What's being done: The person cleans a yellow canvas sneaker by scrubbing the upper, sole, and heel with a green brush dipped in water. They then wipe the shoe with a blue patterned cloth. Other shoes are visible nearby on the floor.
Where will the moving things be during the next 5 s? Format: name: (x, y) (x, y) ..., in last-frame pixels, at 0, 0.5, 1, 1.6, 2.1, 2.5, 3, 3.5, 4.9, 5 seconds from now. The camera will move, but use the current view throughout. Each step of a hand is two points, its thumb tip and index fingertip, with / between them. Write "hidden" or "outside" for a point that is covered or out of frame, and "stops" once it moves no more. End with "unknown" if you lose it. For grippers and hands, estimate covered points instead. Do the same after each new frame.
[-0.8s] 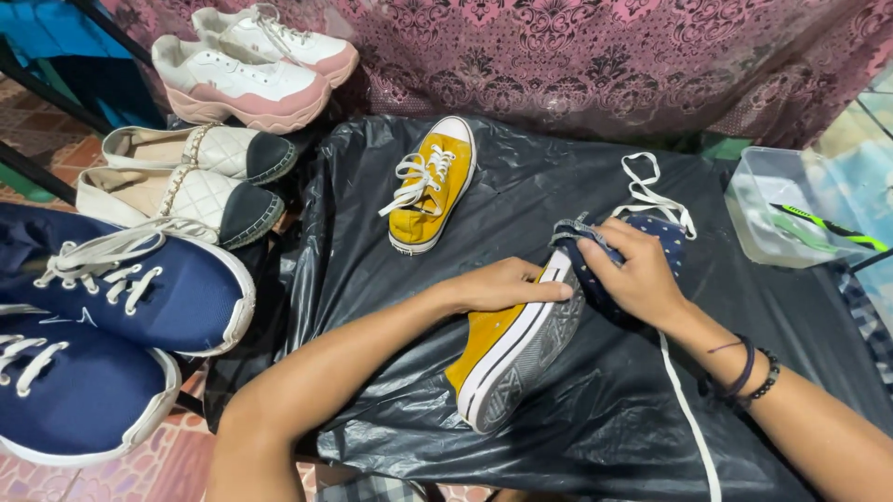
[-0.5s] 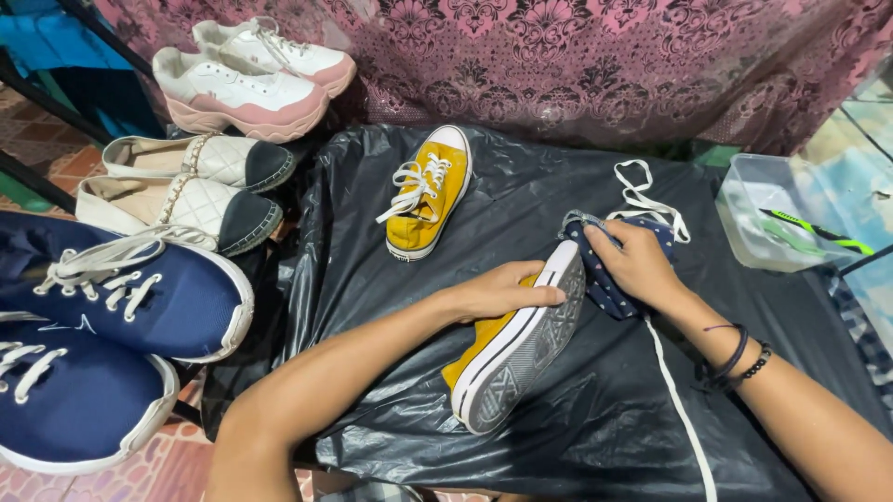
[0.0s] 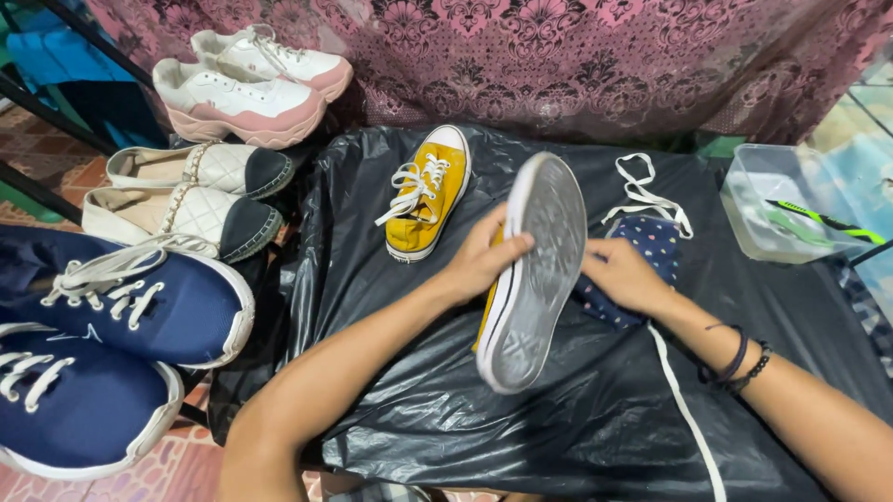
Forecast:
yellow canvas sneaker: (530, 272) (540, 293) (532, 316) (529, 300) (520, 277) (496, 254) (475, 238) (463, 225) (519, 335) (520, 336)
blue patterned cloth with white strings: (635, 265) (623, 242) (618, 243) (600, 265) (595, 271) (589, 282) (593, 289) (579, 302) (611, 282) (610, 289)
left hand: (536, 246)/(543, 223) (532, 255)/(550, 244) (542, 267)/(558, 272) (518, 250)/(541, 239) (494, 228)/(513, 210) (470, 203)/(470, 186) (443, 188)/(449, 178) (412, 186)/(435, 184) (532, 256)/(538, 268) (532, 243)/(548, 256)
right hand: (570, 253)/(560, 258) (646, 198)/(630, 211) (625, 207)/(614, 228) (610, 241)/(601, 223) (578, 263)/(572, 233) (551, 294)/(544, 284) (533, 324)/(549, 315) (521, 361)/(513, 333) (534, 322)/(529, 291) (536, 316)/(534, 289)

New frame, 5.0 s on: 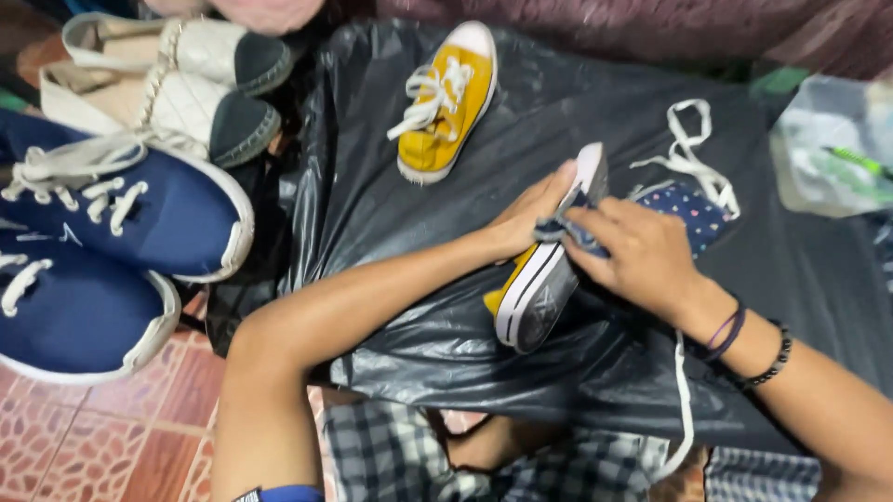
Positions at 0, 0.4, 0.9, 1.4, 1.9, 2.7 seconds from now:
yellow canvas sneaker: (544, 265) (550, 257) (550, 240) (544, 232) (540, 221) (539, 214)
blue patterned cloth with white strings: (656, 223) (649, 233) (611, 272) (615, 264) (615, 234) (609, 243)
left hand: (577, 163)/(585, 180) (572, 156)/(576, 160) (590, 192)/(563, 193) (575, 178)/(545, 181) (547, 158)/(527, 186) (542, 152)/(526, 187)
right hand: (565, 245)/(568, 215) (550, 260)/(568, 250) (543, 345)/(523, 304) (545, 310)/(521, 284) (586, 243)/(577, 220) (545, 325)/(524, 291)

